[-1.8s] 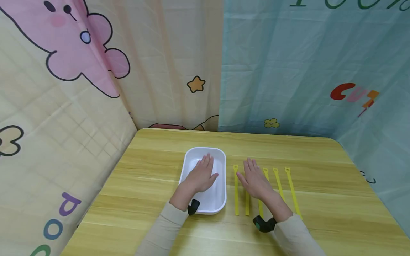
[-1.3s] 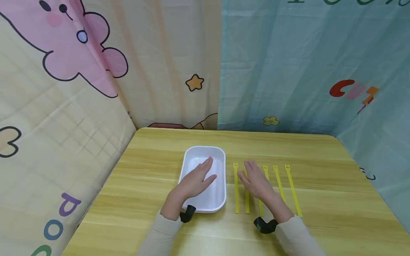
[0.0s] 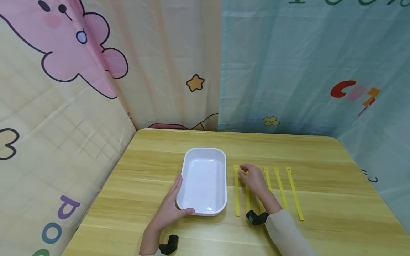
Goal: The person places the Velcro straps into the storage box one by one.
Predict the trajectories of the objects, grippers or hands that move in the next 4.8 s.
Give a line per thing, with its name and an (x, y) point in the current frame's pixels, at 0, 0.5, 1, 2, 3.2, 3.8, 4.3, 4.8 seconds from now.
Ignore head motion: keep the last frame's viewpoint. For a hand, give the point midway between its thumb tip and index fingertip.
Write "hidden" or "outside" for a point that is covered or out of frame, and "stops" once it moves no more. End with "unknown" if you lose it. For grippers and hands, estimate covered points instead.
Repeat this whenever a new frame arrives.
yellow Velcro strap: (237, 191) (237, 191) (237, 191) (237, 191) (238, 190) (242, 177) (238, 166) (220, 166)
right hand: (238, 170) (235, 166) (234, 167) (234, 169) (239, 163) (244, 155) (242, 145) (223, 145)

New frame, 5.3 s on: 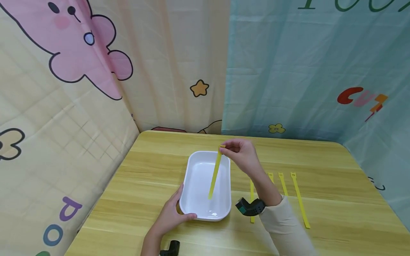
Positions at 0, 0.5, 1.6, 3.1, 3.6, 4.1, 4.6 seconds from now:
yellow Velcro strap: (216, 172) (201, 187) (191, 185) stops
right hand: (219, 149) (203, 163) (195, 163) (197, 166) (199, 162) (211, 153) (229, 152)

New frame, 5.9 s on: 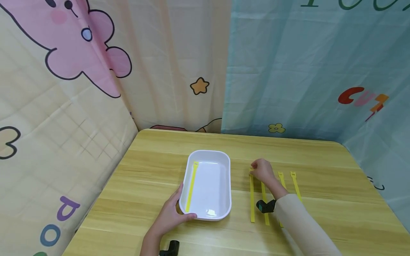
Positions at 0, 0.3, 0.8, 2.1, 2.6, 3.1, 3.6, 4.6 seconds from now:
yellow Velcro strap: (252, 197) (252, 197) (252, 196) (250, 191) (253, 178) (252, 167) (242, 169) (203, 191)
right hand: (250, 170) (251, 172) (250, 173) (251, 164) (256, 154) (257, 143) (249, 141) (205, 167)

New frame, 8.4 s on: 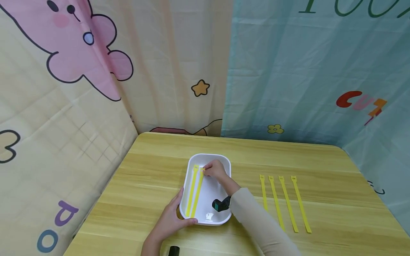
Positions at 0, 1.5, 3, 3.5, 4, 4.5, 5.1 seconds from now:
right hand: (201, 172) (205, 165) (232, 161) (246, 161) (254, 165) (261, 169) (263, 175)

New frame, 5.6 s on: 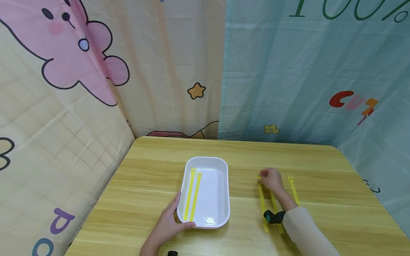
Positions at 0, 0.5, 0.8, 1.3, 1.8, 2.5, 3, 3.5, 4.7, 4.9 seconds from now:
yellow Velcro strap: (263, 203) (263, 203) (262, 203) (262, 203) (261, 203) (258, 203) (259, 199) (259, 194) (255, 179) (252, 171)
right hand: (259, 179) (259, 179) (259, 179) (259, 179) (258, 180) (258, 181) (259, 175) (260, 169) (258, 156) (256, 151)

